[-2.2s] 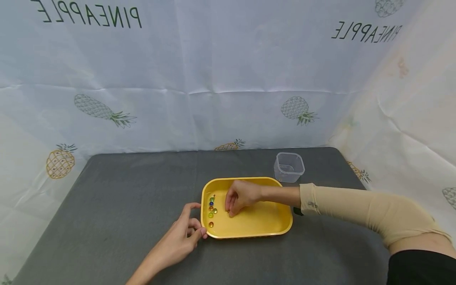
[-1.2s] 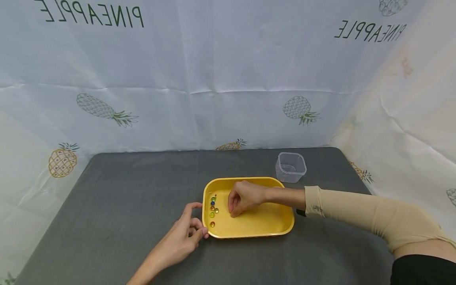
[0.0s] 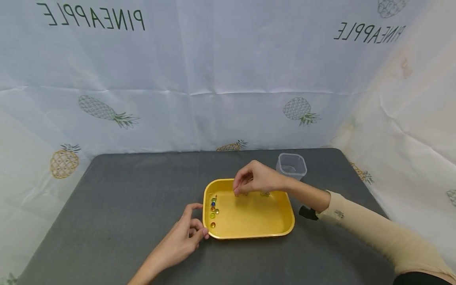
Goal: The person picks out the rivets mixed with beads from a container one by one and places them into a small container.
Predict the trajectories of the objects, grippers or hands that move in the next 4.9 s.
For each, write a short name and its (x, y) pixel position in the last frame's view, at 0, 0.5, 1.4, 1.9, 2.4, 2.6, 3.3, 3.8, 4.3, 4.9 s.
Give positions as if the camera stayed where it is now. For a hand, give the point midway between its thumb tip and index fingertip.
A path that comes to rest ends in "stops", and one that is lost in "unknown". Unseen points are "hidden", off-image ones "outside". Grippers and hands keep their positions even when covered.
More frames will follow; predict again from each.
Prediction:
small metal rivet: (236, 195) (249, 178) (275, 163) (286, 159) (288, 160) (287, 160) hidden hidden hidden hidden
right hand: (235, 194) (249, 181) (277, 164) (289, 160) (291, 161) (290, 161) (288, 159) (284, 157) (274, 158) (255, 167)

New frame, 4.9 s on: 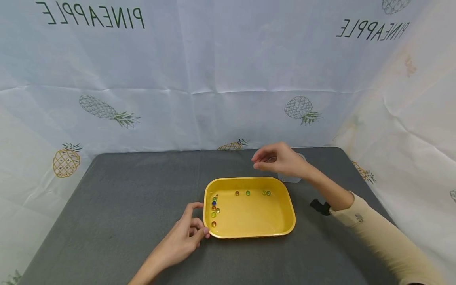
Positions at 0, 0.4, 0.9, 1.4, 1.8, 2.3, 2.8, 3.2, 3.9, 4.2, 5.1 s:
right hand: (255, 167) (245, 171) (233, 177) (220, 188) (218, 196) (216, 200) (219, 203) (222, 205) (223, 208) (223, 208) (223, 214)

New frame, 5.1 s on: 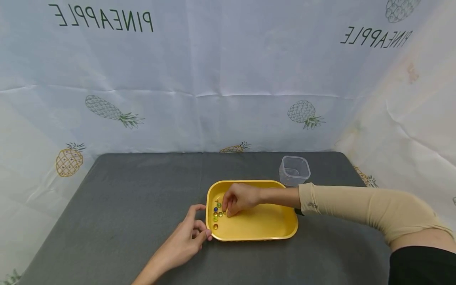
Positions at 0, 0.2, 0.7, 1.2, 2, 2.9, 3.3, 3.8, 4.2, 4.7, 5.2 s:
small metal rivet: (224, 212) (227, 214) (228, 216) (229, 217) (231, 218) (233, 203) (239, 192) (253, 173) (271, 161) (288, 157) (292, 161)
right hand: (226, 216) (228, 218) (228, 219) (230, 220) (231, 222) (233, 206) (240, 195) (255, 176) (273, 163) (291, 159) (295, 162)

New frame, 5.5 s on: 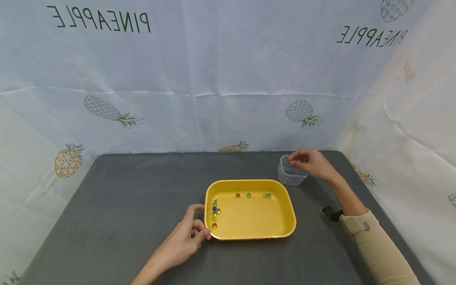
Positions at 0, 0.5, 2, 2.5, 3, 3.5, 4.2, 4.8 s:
right hand: (293, 164) (291, 165) (271, 165) (252, 174) (236, 182) (223, 189) (214, 200) (215, 205)

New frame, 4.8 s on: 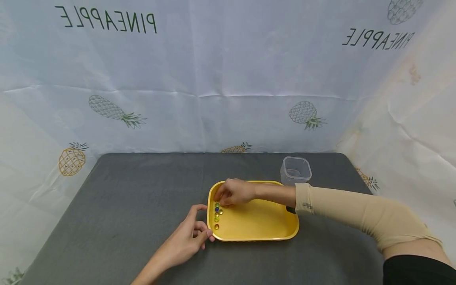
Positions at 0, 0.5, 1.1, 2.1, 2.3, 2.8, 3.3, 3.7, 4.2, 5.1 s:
small metal rivet: (219, 201) (222, 201) (226, 203) (227, 205) (229, 203) (230, 206) (234, 211) (234, 207) (232, 192) (273, 163)
right hand: (217, 206) (220, 206) (226, 207) (229, 210) (230, 207) (228, 211) (235, 214) (233, 208) (231, 195) (275, 165)

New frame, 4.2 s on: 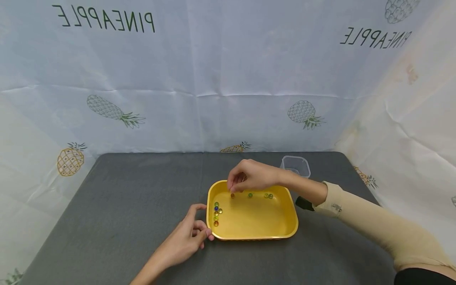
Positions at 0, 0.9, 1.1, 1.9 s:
small metal rivet: (231, 192) (272, 162) (277, 159) (293, 159)
right hand: (230, 194) (274, 164) (280, 162) (297, 161)

